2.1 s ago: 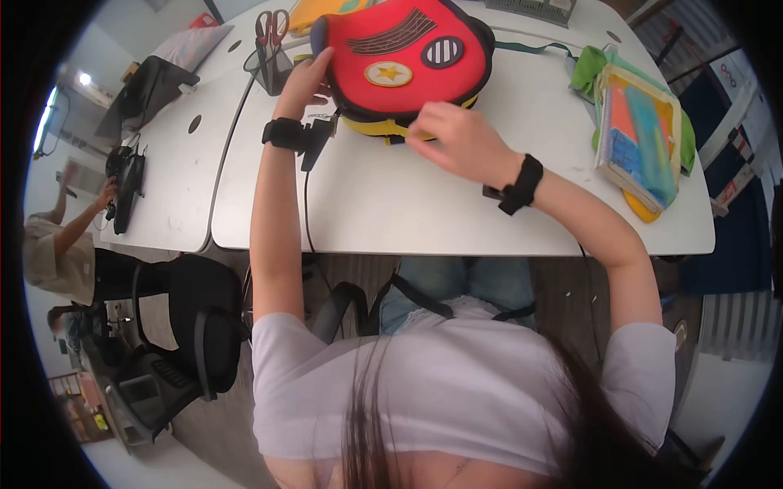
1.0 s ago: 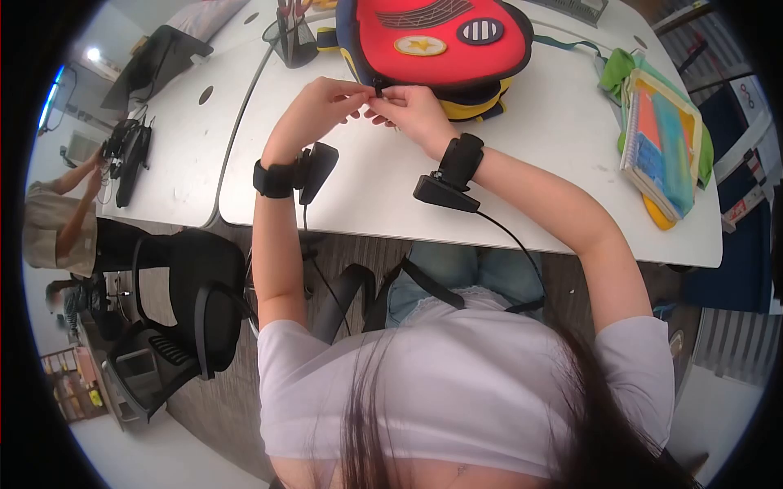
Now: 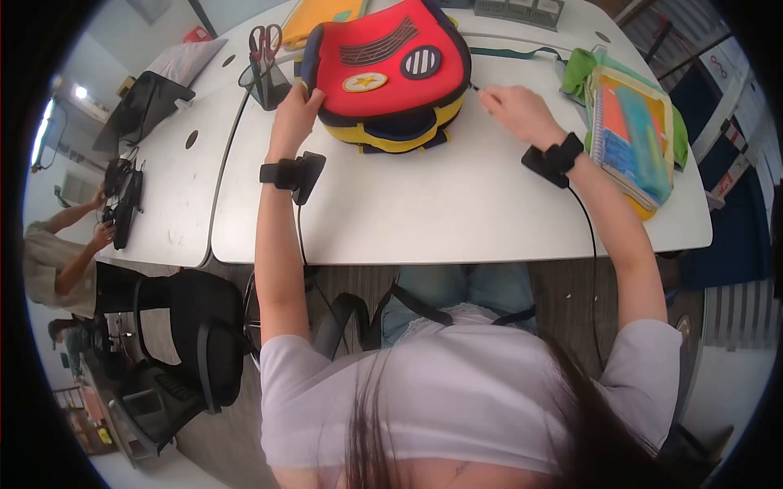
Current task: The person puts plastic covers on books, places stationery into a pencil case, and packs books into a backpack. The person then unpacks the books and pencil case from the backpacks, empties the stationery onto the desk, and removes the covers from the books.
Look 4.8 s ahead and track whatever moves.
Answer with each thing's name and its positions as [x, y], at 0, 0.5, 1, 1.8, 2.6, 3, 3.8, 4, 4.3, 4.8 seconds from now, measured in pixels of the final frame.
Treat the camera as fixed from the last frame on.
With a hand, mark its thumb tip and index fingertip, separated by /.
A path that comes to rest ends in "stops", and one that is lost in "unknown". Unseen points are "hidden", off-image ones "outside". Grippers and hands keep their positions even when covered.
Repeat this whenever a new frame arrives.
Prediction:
red guitar-shaped backpack: [387, 71] [385, 67] [380, 72] [401, 66] [413, 69] stops
green and yellow backpack: [612, 95] [612, 95] [612, 95] [612, 95] [612, 95] [612, 95] [612, 95] [539, 92] stops
stack of books with teal pencil case: [633, 139] [633, 139] [633, 139] [631, 139] [614, 138] [564, 125] [611, 112] [637, 122] [649, 134] [655, 141]
left hand: [320, 90]/[309, 103] [439, 100]/[437, 84] [426, 114]/[422, 102] [394, 120]/[405, 88] [594, 129]/[592, 138] [538, 123]/[529, 132] [571, 70]/[565, 75] [556, 135]/[565, 104] [555, 150]/[559, 136] [571, 153]/[558, 145]
right hand: [485, 96]/[491, 105] [484, 87]/[493, 94] [436, 41]/[448, 40] [658, 117]/[668, 120] [635, 135]/[630, 134] [592, 113]/[575, 110] [649, 111]/[629, 100] [669, 128]/[653, 117] [685, 147]/[670, 135] [691, 154]/[673, 138]

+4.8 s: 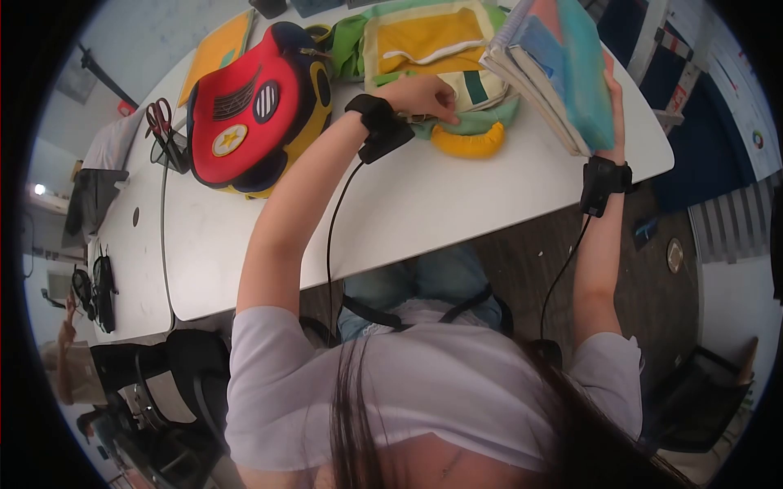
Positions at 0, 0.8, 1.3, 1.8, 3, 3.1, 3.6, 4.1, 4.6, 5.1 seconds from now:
green and yellow backpack: [434, 64] [415, 56] [439, 57] [442, 43] [437, 57] [434, 55] [438, 55] [442, 55] [441, 62] [439, 56]
stack of books with teal pencil case: [553, 73] [492, 92] [459, 72] hidden hidden hidden hidden hidden hidden hidden
left hand: [456, 121]/[442, 116] outside outside [505, 42]/[498, 32] [385, 108]/[388, 107] [389, 112]/[393, 120] [391, 96]/[385, 104] [389, 91]/[393, 76] [389, 89]/[387, 83] [481, 93]/[482, 77]
right hand: [607, 73]/[580, 63] [539, 81]/[515, 83] [490, 48]/[474, 55] [419, 53]/[422, 23] [427, 104]/[413, 113] [424, 72]/[406, 85] [410, 96]/[409, 87] [404, 93]/[412, 91] [498, 93]/[506, 97] [510, 96]/[518, 98]

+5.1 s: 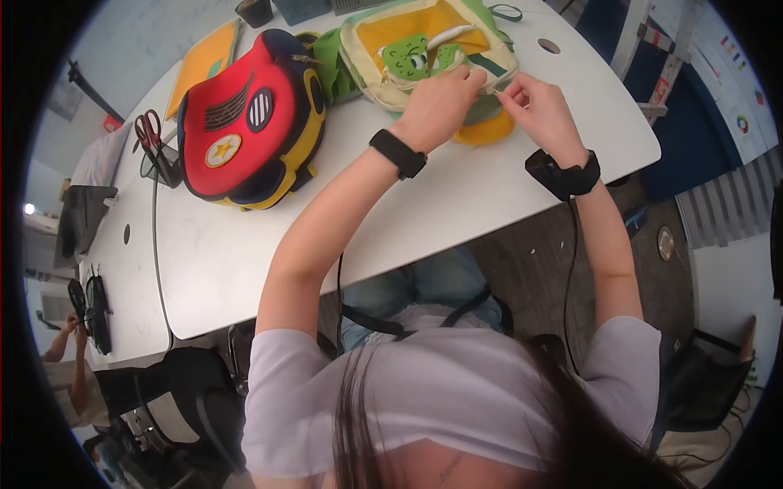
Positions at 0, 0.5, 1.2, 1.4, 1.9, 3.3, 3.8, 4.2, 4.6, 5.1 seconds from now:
red guitar-shaped backpack: [248, 122] [248, 122] [248, 122] [248, 122] [248, 122] [250, 113] [244, 72] [265, 60] [226, 78] [223, 83]
green and yellow backpack: [428, 61] [424, 70] [426, 66] [423, 70] [427, 72] [427, 46] [362, 5] outside [331, 5] [290, 34]
left hand: [476, 96]/[477, 81] [455, 118]/[456, 110] [440, 109]/[430, 97] [424, 118]/[419, 103] [216, 202]/[207, 145] [259, 142]/[245, 130] [204, 30]/[205, 40] [302, 43]/[270, 38] [208, 56]/[196, 62] [216, 84]/[205, 89]
right hand: [504, 98]/[512, 99] [513, 47]/[522, 49] [482, 83]/[505, 68] [486, 88]/[498, 64] [498, 75]/[509, 59] [427, 83]/[431, 77] [382, 2]/[385, 0] outside outside [302, 79]/[314, 23]

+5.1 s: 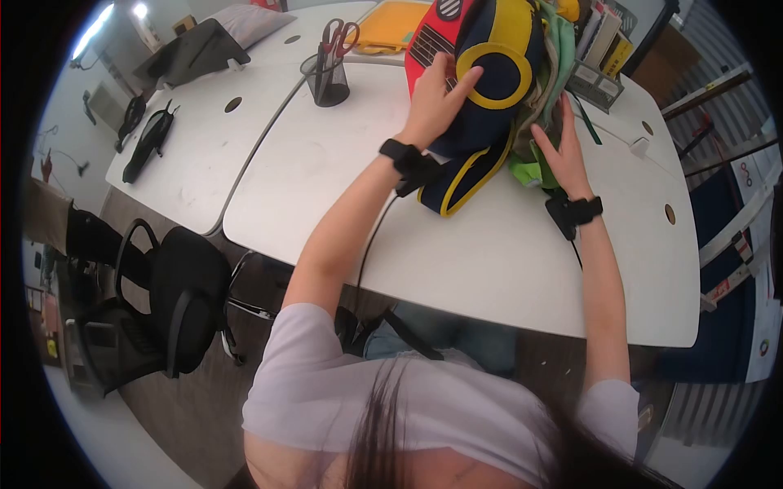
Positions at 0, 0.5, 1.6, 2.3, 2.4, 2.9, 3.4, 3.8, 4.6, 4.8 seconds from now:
red guitar-shaped backpack: [477, 73] [473, 72] [477, 76] [476, 72] [474, 72] [471, 68] [486, 63] [478, 61] [461, 82] [460, 83]
green and yellow backpack: [547, 86] [553, 93] [551, 104] [542, 108] [541, 108] [545, 98] [545, 98] [547, 94] [539, 115] [538, 118]
black mesh pen holder with scissors: [327, 79] [327, 79] [350, 75] stops
left hand: [477, 70]/[452, 60] [443, 100]/[433, 92] [370, 70]/[343, 50] [486, 102]/[469, 69] [482, 96]/[467, 68] [470, 81]/[437, 66] [465, 91]/[472, 74] [483, 141]/[498, 129] [389, 94]/[412, 96] [390, 99]/[410, 100]
right hand: [533, 128]/[565, 93] [495, 136]/[552, 102] [521, 146]/[552, 112] [547, 143]/[564, 118] [551, 140]/[563, 119] [554, 123]/[559, 121] [569, 149]/[555, 138] [542, 162]/[551, 143] stops

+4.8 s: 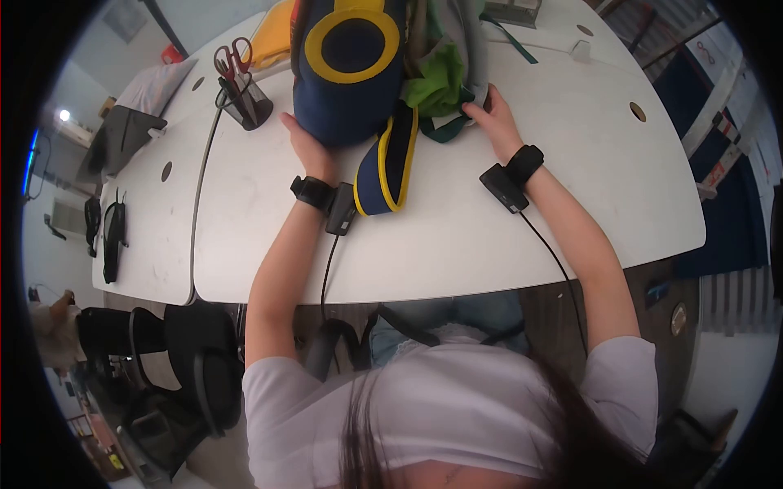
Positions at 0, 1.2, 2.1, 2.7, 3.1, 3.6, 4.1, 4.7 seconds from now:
red guitar-shaped backpack: [350, 61] [351, 47] [352, 46] [358, 40] [361, 50] [359, 52] [374, 53] [355, 58]
green and yellow backpack: [445, 61] [450, 52] [449, 45] [450, 24] [523, 34] [577, 43] [575, 95] [582, 101]
left hand: [281, 112]/[308, 100] [320, 103]/[302, 78] [347, 46]/[303, 15] [331, 18]/[308, 7] [330, 16]/[311, 9] [326, 18]/[310, 14] [350, 19]/[334, 10] [313, 26]/[304, 16]
right hand: [466, 104]/[470, 84] [470, 105]/[473, 104] [452, 65]/[484, 26] [450, 8]/[471, 5] [548, 41]/[543, 36] [590, 53]/[606, 53] [579, 97]/[553, 90] [461, 59]/[452, 48]

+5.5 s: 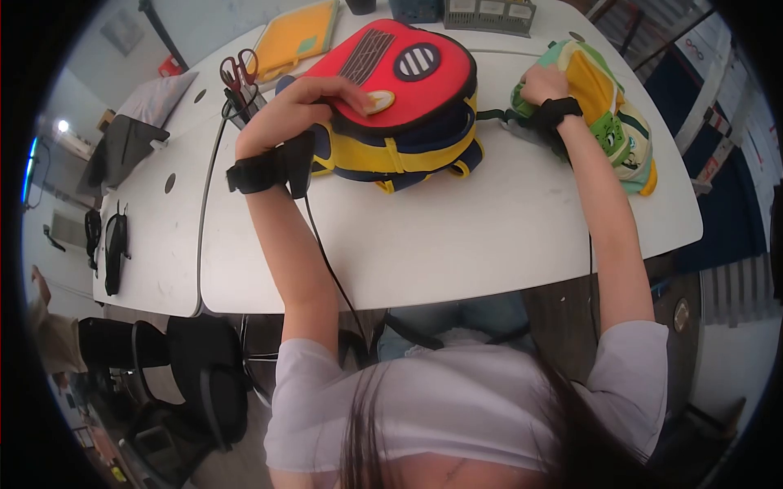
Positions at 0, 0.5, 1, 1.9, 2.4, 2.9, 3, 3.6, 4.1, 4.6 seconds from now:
red guitar-shaped backpack: [389, 100] [385, 105] [395, 99] [375, 83] [377, 85] [377, 85] [377, 85] [379, 93] stops
left hand: [334, 114]/[362, 106] [324, 86]/[298, 122] [317, 75]/[316, 86] [316, 75]/[290, 66] [319, 80]/[292, 70] [320, 80]/[300, 78] [319, 81]/[302, 90] [321, 81]/[315, 96] [343, 120]/[314, 123] [360, 149]/[341, 140]
right hand: [527, 87]/[529, 83] [439, 40]/[443, 50] [444, 55]/[444, 65] [447, 28]/[445, 18] [435, 40]/[431, 33] [452, 37]/[454, 36] [456, 43]/[457, 43] [418, 161]/[423, 149] [437, 123]/[423, 102] [436, 127]/[428, 111]

